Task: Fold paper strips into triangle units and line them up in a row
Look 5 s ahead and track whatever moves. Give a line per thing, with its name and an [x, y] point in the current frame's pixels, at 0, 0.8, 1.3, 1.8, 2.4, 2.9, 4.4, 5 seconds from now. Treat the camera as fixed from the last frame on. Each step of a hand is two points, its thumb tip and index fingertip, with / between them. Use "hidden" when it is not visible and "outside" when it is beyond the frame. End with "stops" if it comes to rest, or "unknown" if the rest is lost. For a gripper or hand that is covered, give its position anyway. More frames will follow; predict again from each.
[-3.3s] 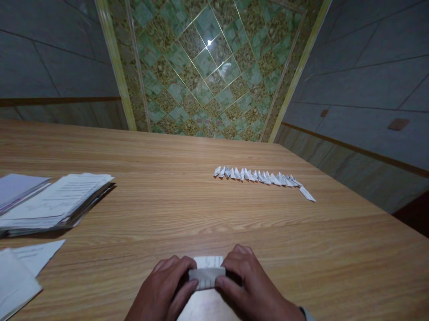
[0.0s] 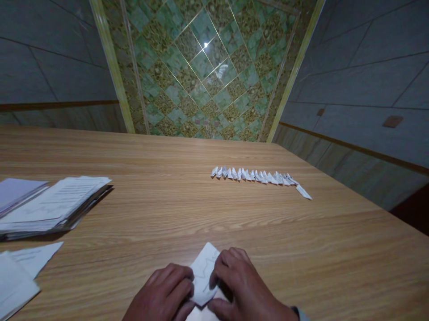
right hand: [208, 302]/[210, 288] [212, 284]/[216, 286] [210, 282]/[213, 282] [216, 284]/[217, 279] [217, 277]/[212, 276] [213, 294]/[213, 300] [215, 273]/[221, 275] [216, 274]/[221, 272]

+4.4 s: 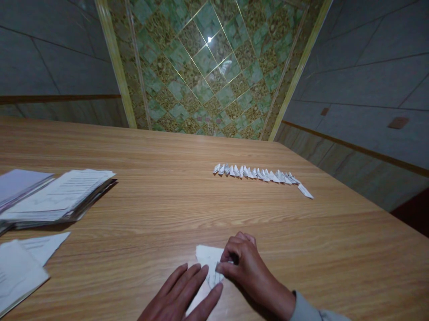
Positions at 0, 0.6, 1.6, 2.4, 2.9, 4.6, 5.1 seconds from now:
white printed paper piece: [210, 266] [209, 266] [211, 265] [210, 264] [209, 261] [208, 276] [210, 281]
left hand: [204, 320]/[220, 290] [204, 311]/[217, 286] [203, 265]/[204, 262] [207, 255]/[202, 258] outside/[213, 288] [206, 311]/[214, 302] [209, 312]/[209, 307]
right hand: [217, 266]/[222, 269] [218, 268]/[222, 265] [222, 278]/[217, 266] [218, 278]/[216, 272] [215, 278]/[214, 271] [224, 276]/[218, 265] [223, 270]/[217, 266]

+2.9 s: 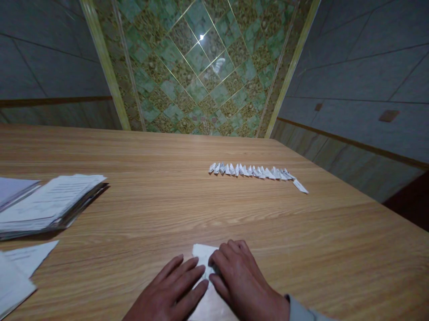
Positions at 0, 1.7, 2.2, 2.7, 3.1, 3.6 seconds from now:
white printed paper piece: [205, 261] [204, 276] [206, 281] stops
left hand: outside/[209, 288] [202, 312]/[210, 302] [205, 313]/[206, 307] [205, 314]/[207, 303] [199, 310]/[213, 304] [199, 305]/[205, 301]
right hand: [211, 278]/[210, 272] [220, 275]/[214, 265] [219, 269]/[213, 266] [213, 269]/[214, 276] [214, 263]/[221, 276] [213, 284]/[211, 276]

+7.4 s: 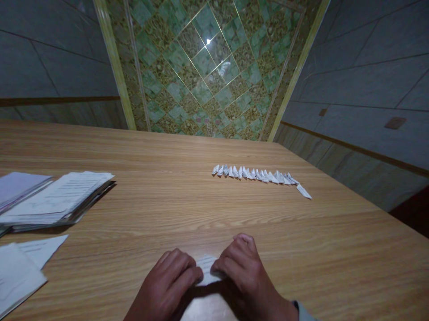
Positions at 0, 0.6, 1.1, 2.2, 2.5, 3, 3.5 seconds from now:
white printed paper piece: [207, 271] [204, 269] [203, 267] [204, 265] [203, 266] [203, 276] [204, 284]
left hand: [198, 279]/[201, 284] [196, 283]/[195, 290] [193, 272]/[188, 282] [196, 282]/[201, 279] [198, 288]/[200, 282] [193, 275]/[201, 284] [202, 279]/[204, 291]
right hand: [218, 269]/[215, 278] [212, 275]/[215, 284] [216, 269]/[218, 274] [209, 275]/[211, 282] [209, 283]/[212, 288] [206, 281]/[209, 281] [202, 281]/[208, 288]

